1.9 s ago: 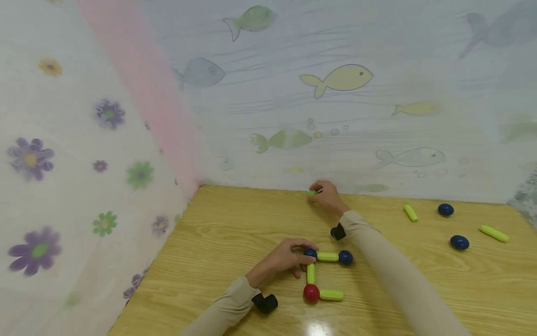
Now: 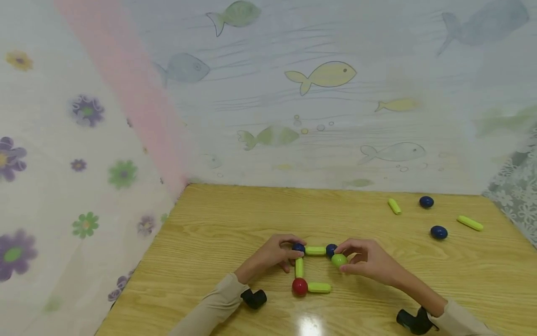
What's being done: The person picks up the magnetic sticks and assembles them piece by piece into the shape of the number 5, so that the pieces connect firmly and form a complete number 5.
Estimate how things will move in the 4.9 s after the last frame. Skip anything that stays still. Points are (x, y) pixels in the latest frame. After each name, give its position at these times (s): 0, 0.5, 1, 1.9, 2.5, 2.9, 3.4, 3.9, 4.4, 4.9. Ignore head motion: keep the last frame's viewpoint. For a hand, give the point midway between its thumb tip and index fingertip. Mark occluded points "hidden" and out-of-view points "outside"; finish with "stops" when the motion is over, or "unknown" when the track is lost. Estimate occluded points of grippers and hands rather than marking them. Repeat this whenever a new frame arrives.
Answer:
green magnetic ball: (339, 261) (340, 284) stops
right hand: (335, 259) (335, 281) (326, 290) (322, 291) (323, 292) (325, 292) (327, 289) (331, 285) (352, 256) (382, 212)

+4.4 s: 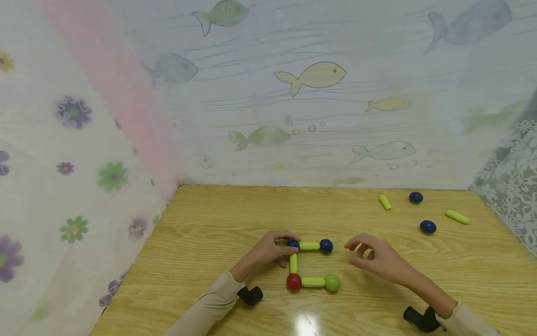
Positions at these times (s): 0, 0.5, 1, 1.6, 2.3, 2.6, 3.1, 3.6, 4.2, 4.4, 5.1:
yellow-green magnetic stick: (385, 203) (385, 203) (384, 202) (385, 207) (382, 224) (379, 240) (369, 265) (356, 296) (339, 311) (337, 306) (335, 306)
right hand: (344, 253) (373, 209) (382, 198) (381, 206) (380, 221) (376, 236) (366, 259) (351, 290) (337, 305) (335, 302) (334, 300)

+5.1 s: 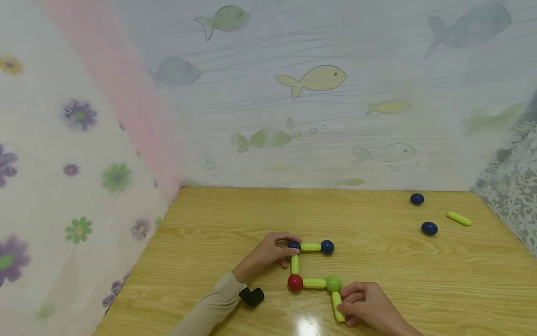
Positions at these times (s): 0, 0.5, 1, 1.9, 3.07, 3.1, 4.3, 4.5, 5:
dark blue magnetic ball: (430, 228) (430, 228) (430, 228) (430, 228) (430, 229) (430, 229) (399, 245) (388, 259) (370, 292)
right hand: (336, 302) (335, 302) (333, 302) (376, 256) (425, 227) (424, 227) (397, 243) (386, 255) (367, 287)

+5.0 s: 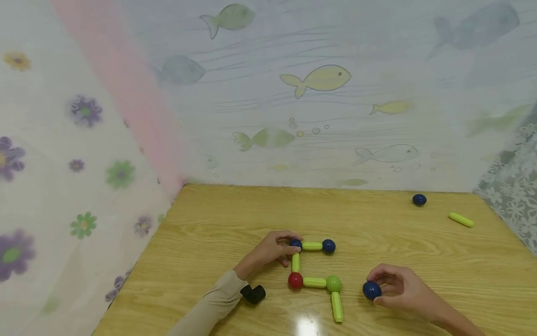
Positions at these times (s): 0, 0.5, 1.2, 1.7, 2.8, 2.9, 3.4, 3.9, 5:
green magnetic ball: (333, 284) (333, 284) (333, 284) (333, 284) (334, 267) (333, 262) (329, 245) (326, 235) (327, 233)
yellow-green magnetic stick: (336, 307) (336, 307) (336, 307) (336, 307) (337, 284) (336, 279) (333, 261) (331, 250) (331, 241)
dark blue magnetic ball: (372, 290) (356, 321) (344, 330) (344, 331) (343, 308) (343, 301) (337, 279) (334, 267) (330, 265)
yellow-green magnetic stick: (461, 219) (461, 219) (461, 219) (461, 219) (461, 219) (461, 219) (461, 219) (462, 220) (436, 229)
magnetic stick-and-ball assembly: (295, 263) (295, 263) (295, 263) (295, 263) (297, 249) (297, 245) (295, 231) (293, 223) (295, 220)
left hand: (299, 244) (299, 244) (299, 244) (299, 244) (299, 232) (299, 229) (296, 216) (295, 209) (295, 208)
right hand: (368, 286) (351, 316) (338, 325) (332, 324) (336, 306) (336, 300) (377, 251) (449, 221) (433, 229)

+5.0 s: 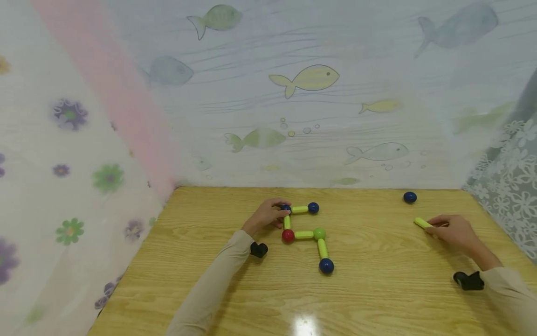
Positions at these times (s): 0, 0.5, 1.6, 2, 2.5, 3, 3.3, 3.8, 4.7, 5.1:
yellow-green magnetic stick: (425, 226) (382, 235) (307, 256) (303, 263) (305, 265) (308, 266) stops
right hand: (423, 226) (380, 237) (306, 258) (300, 264) (303, 266) (305, 266) (305, 266) (307, 264) (310, 263) (329, 241)

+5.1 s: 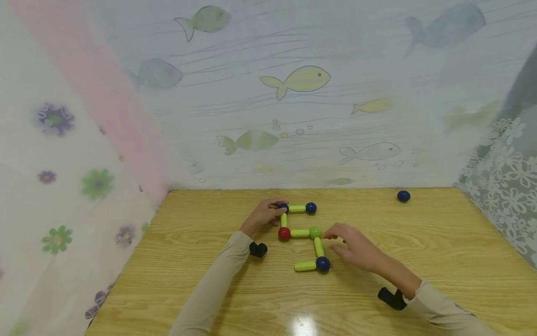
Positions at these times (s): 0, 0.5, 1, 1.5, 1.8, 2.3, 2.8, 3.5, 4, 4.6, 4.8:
dark blue magnetic ball: (404, 196) (404, 196) (403, 196) (401, 197) (396, 201) (377, 210) (349, 230) (314, 249) (297, 255) (286, 262) (286, 264)
right hand: (324, 242) (372, 212) (394, 196) (395, 196) (391, 200) (374, 209) (346, 228) (311, 247) (293, 255) (281, 264) (282, 267)

